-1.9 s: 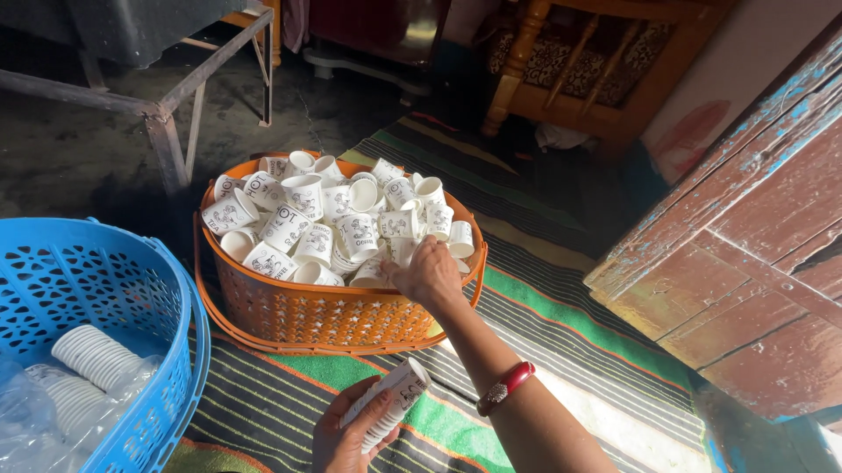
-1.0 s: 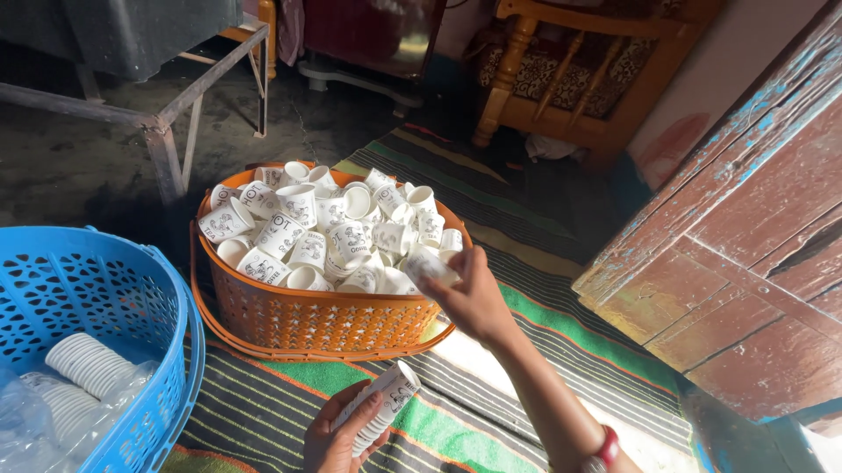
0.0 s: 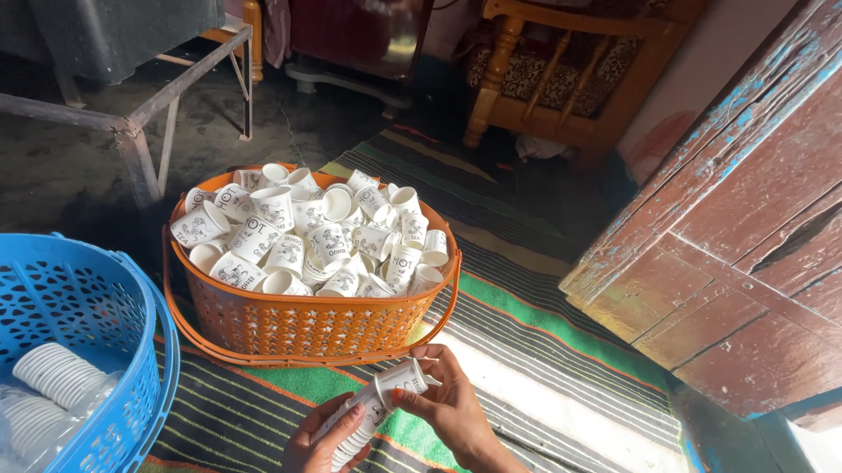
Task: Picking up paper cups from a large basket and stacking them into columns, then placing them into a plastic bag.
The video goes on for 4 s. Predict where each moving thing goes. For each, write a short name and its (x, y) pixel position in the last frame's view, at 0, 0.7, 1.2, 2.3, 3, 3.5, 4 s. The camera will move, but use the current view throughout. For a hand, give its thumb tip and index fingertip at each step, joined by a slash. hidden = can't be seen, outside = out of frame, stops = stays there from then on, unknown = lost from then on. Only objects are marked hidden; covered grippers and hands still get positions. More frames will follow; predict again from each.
white printed paper cup: (375, 242) (375, 242) (366, 243) (395, 378) hidden hidden hidden
white printed paper cup: (435, 247) (435, 247) (435, 247) (435, 247) (432, 243) (423, 250) (412, 312)
right hand: (396, 393)/(411, 354) (366, 270)/(383, 240) (362, 261)/(377, 235) (386, 398)/(402, 358) (425, 257)/(434, 221) (422, 264)/(428, 224) (375, 337)/(406, 298)

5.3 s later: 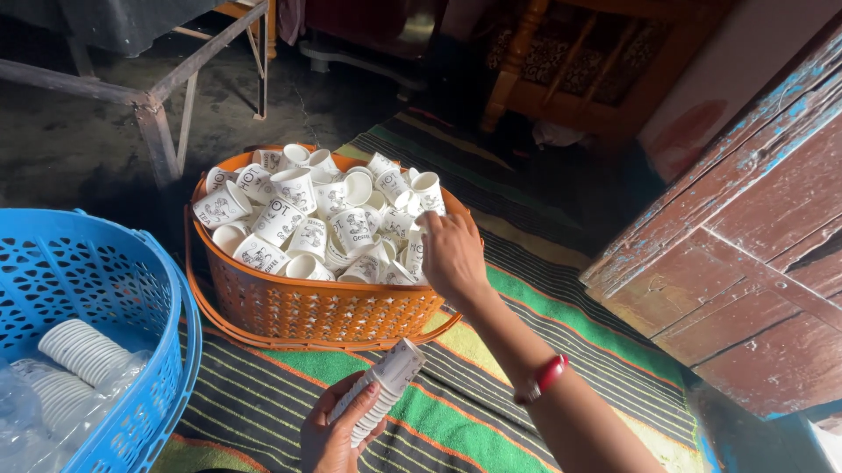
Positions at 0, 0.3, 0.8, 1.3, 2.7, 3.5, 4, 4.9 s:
white printed paper cup: hidden hidden (407, 218) (412, 254) hidden hidden hidden hidden
white printed paper cup: hidden hidden hidden hidden hidden (397, 201) (400, 204) (408, 338)
right hand: (425, 235)/(423, 223) (418, 224)/(414, 214) (413, 225)/(406, 212) (427, 269)/(411, 233) (392, 280)/(417, 266) (381, 201)/(410, 187) (395, 211)/(412, 186) (412, 334)/(407, 317)

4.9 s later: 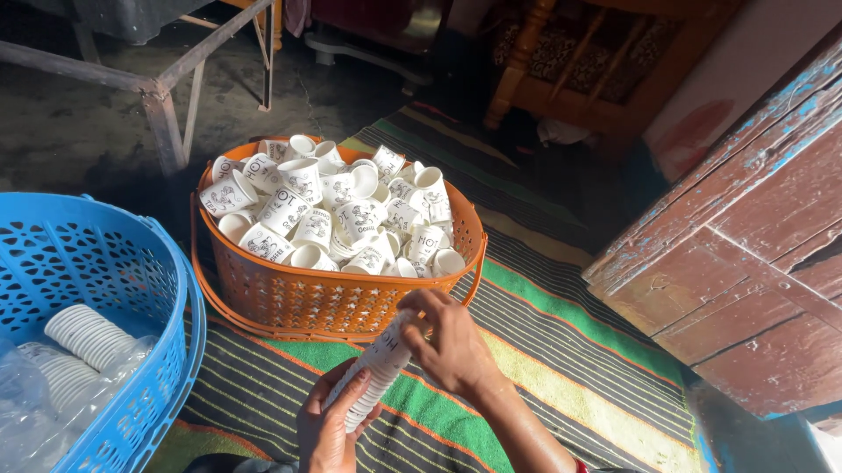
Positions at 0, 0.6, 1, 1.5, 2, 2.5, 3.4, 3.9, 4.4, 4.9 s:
white printed paper cup: hidden hidden hidden (405, 205) (421, 249) (443, 317) (431, 318) (404, 336) hidden hidden
right hand: (409, 324)/(405, 308) (416, 215)/(419, 188) (411, 230)/(421, 211) (410, 221)/(416, 188) (432, 255)/(418, 236) (416, 329)/(452, 297) (429, 309)/(445, 309) (392, 345)/(416, 311) (411, 249)/(439, 220) (416, 248)/(434, 239)

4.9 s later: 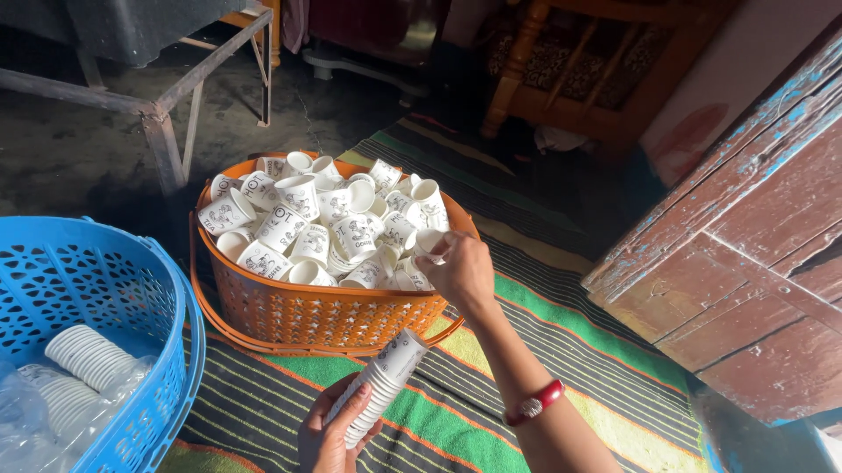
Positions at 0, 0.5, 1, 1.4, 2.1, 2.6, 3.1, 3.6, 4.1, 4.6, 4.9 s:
stack of nested paper cups: (378, 385) (379, 386) (380, 390) (380, 401) (424, 376) (433, 372) (429, 373) stops
white printed paper cup: (430, 246) (450, 317) (451, 340) (430, 351) hidden hidden hidden hidden hidden hidden hidden
white printed paper cup: (358, 233) (358, 233) (358, 233) (358, 233) (358, 233) (358, 233) (359, 239) (416, 284) (426, 324) hidden hidden
left hand: (364, 390)/(358, 381) (368, 389)/(362, 379) (373, 390)/(366, 379) (376, 395)/(372, 385) (393, 403)/(380, 380) (333, 249)/(368, 229) (344, 227)/(367, 221) (433, 294)/(419, 256) (433, 313)/(414, 287) (343, 219)/(346, 213) (340, 222)/(346, 209)
right hand: (417, 261)/(435, 251) (444, 325)/(466, 321) (445, 356)/(464, 327) (430, 367)/(440, 336) (434, 371)/(439, 350) (439, 358)/(435, 335) (430, 365)/(424, 336) (433, 367)/(428, 331) (437, 360)/(441, 319) (427, 365)/(428, 322) (427, 367)/(429, 323)

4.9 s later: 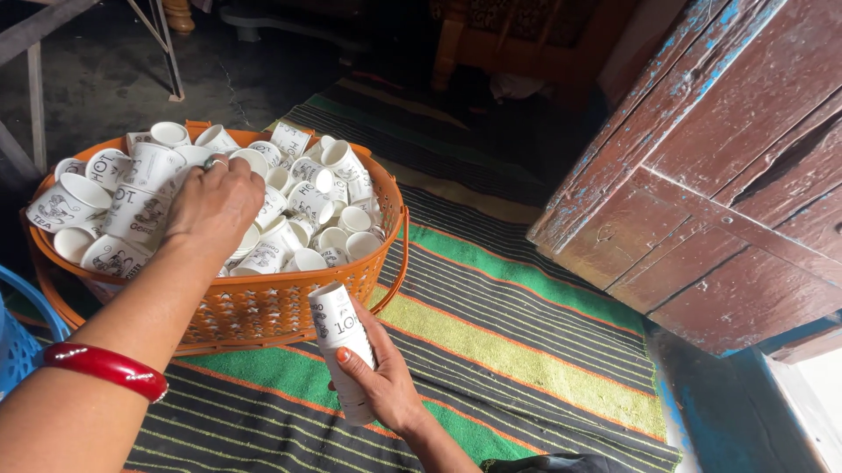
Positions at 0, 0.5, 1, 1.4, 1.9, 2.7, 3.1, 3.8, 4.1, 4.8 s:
stack of nested paper cups: (345, 351) (344, 352) (344, 356) (343, 350) (344, 344) (344, 343) (348, 337) (347, 340) (351, 336) (354, 329)
white printed paper cup: (229, 181) (286, 238) (329, 309) hidden hidden hidden hidden hidden hidden hidden
white printed paper cup: hidden hidden hidden hidden hidden (353, 233) (322, 221) (327, 265) (344, 285) hidden
left hand: (232, 198)/(239, 182) (303, 252)/(278, 212) (343, 312)/(328, 294) (347, 243)/(326, 239) (340, 241)/(344, 236) (350, 231)/(364, 221) (307, 222)/(336, 197) (351, 309)/(347, 269) (367, 323)/(360, 298) (361, 246)/(348, 237)
right hand: (337, 353)/(346, 302) (335, 356)/(345, 301) (332, 358)/(354, 297) (334, 353)/(349, 299) (335, 347)/(352, 297) (337, 343)/(354, 295) (344, 336)/(360, 287) (340, 337)/(359, 286) (346, 332)/(366, 284) (349, 328)/(371, 285)

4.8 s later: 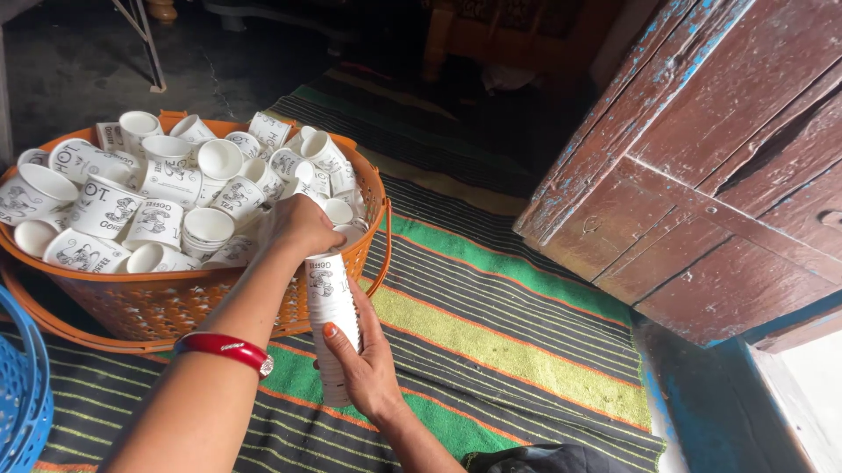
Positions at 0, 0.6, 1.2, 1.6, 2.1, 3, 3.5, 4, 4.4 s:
stack of nested paper cups: (333, 326) (326, 330) (326, 322) (330, 328) (329, 326) (326, 329) (319, 334) (314, 333) (304, 377)
white printed paper cup: (337, 238) (305, 233) (308, 249) hidden hidden hidden hidden hidden hidden
white printed paper cup: hidden hidden hidden (315, 234) (315, 234) (304, 236) (275, 226) (294, 278) hidden
left hand: (343, 242)/(330, 232) (294, 223)/(278, 222) (302, 269)/(292, 214) (304, 239)/(300, 224) (306, 236)/(294, 226) (295, 227)/(283, 224) (279, 252)/(267, 200) (309, 290)/(294, 260) (309, 380)/(296, 343)
right hand: (327, 326)/(351, 281) (318, 329)/(338, 284) (320, 331)/(345, 285) (322, 328)/(348, 283) (322, 325)/(347, 282) (317, 331)/(341, 286) (310, 337)/(334, 288) (303, 347)/(336, 287) (298, 392)/(314, 346)

